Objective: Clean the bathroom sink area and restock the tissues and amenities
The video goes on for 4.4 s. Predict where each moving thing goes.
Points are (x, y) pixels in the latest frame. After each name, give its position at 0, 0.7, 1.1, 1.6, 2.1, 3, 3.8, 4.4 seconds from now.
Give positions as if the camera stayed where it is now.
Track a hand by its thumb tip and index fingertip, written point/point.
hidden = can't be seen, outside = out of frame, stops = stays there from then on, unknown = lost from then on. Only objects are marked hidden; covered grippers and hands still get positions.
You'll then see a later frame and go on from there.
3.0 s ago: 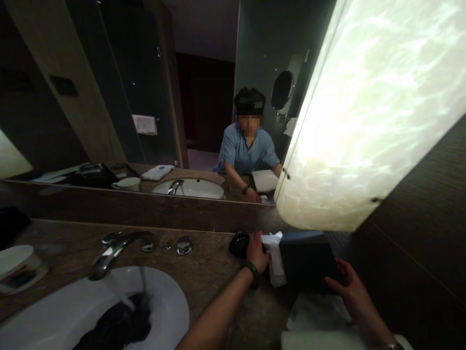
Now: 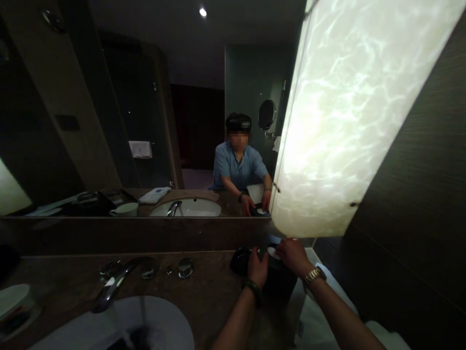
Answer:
stack of white tissues: (274, 253) hidden hidden hidden hidden (290, 248) (290, 248) (282, 244)
loose white tissue sheet: hidden (281, 243) (284, 242) (284, 237) (289, 234) hidden outside (302, 339)
left hand: (266, 252)/(259, 246) (267, 233)/(267, 222) (280, 229)/(287, 226) (281, 252)/(274, 250) (279, 224)/(270, 208) unknown
right hand: (279, 249)/(278, 252) (300, 238)/(295, 237) (289, 242)/(293, 234) (298, 233)/(297, 232) (300, 222)/(296, 223) (282, 334)/(296, 288) (306, 349)/(311, 349) (283, 261)/(273, 255)

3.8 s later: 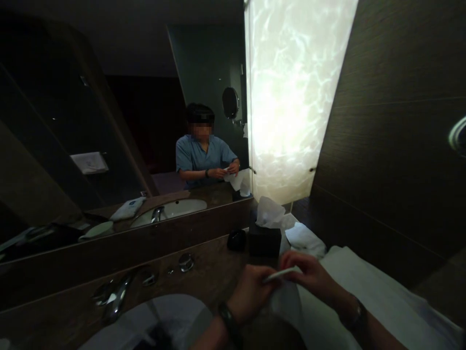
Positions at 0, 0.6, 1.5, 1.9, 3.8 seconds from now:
stack of white tissues: (270, 213) (265, 215) (262, 224) stops
loose white tissue sheet: (285, 290) (290, 275) (295, 260) stops
dark cleaning cloth: (157, 338) (157, 338) (157, 338) (157, 338) outside
right hand: (288, 270)/(292, 270) (268, 228)/(260, 225) (267, 219)/(265, 211) (268, 296)/(261, 286) outside/(151, 347)

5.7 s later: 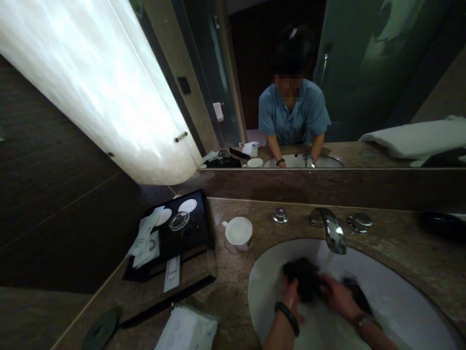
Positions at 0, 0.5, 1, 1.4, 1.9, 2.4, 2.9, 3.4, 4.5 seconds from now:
dark cleaning cloth: (304, 279) (330, 293) (309, 289) (316, 279) (358, 299) (291, 322) (338, 295) (313, 292) (329, 272)
left hand: (296, 279)/(285, 273) (313, 270)/(315, 272) unknown
right hand: (326, 290)/(317, 280) (334, 272)/(326, 270) (297, 297)/(294, 293) (349, 272)/(342, 267) (401, 302)/(393, 300) (262, 313)/(258, 299) (310, 285)/(305, 281) (320, 268)/(317, 268) (414, 291)/(390, 279)

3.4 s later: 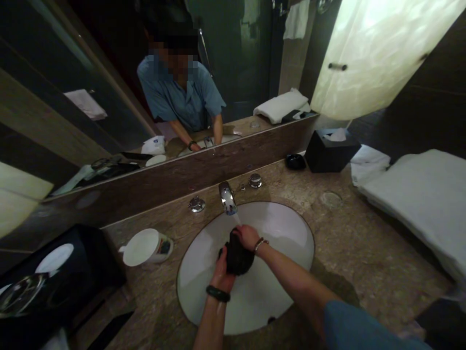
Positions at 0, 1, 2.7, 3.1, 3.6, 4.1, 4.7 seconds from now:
dark cleaning cloth: (239, 254) (238, 235) (233, 241) (235, 227) (238, 242) (231, 244) (235, 242)
left hand: (225, 241)/(235, 240) (202, 238)/(208, 229) (226, 251)/(229, 235) (212, 222)/(209, 218) (228, 226)/(235, 227) (238, 243)/(243, 246) (205, 269)/(204, 262)
right hand: (234, 234)/(234, 235) (278, 216)/(270, 215) (242, 223)/(232, 230) (242, 218)/(238, 218) (230, 255)/(237, 238) (226, 249)/(229, 244) (252, 244)/(245, 239)

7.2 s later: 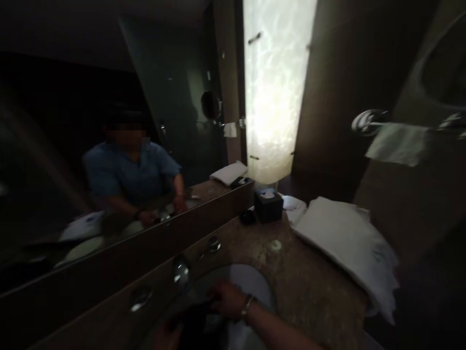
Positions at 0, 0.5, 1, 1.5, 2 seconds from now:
dark cleaning cloth: (195, 320) outside (190, 329) (202, 333) (189, 347)
chrome faucet knob: (141, 298) (141, 298) (141, 298) (147, 293) (164, 285)
left hand: (189, 297)/(187, 299) outside (150, 321)/(143, 323) (143, 298)/(148, 284) (171, 323)/(191, 320)
right hand: (209, 318)/(208, 310) (196, 311)/(185, 342) (196, 311)/(187, 317) (213, 317)/(201, 320) (204, 319)/(179, 331)

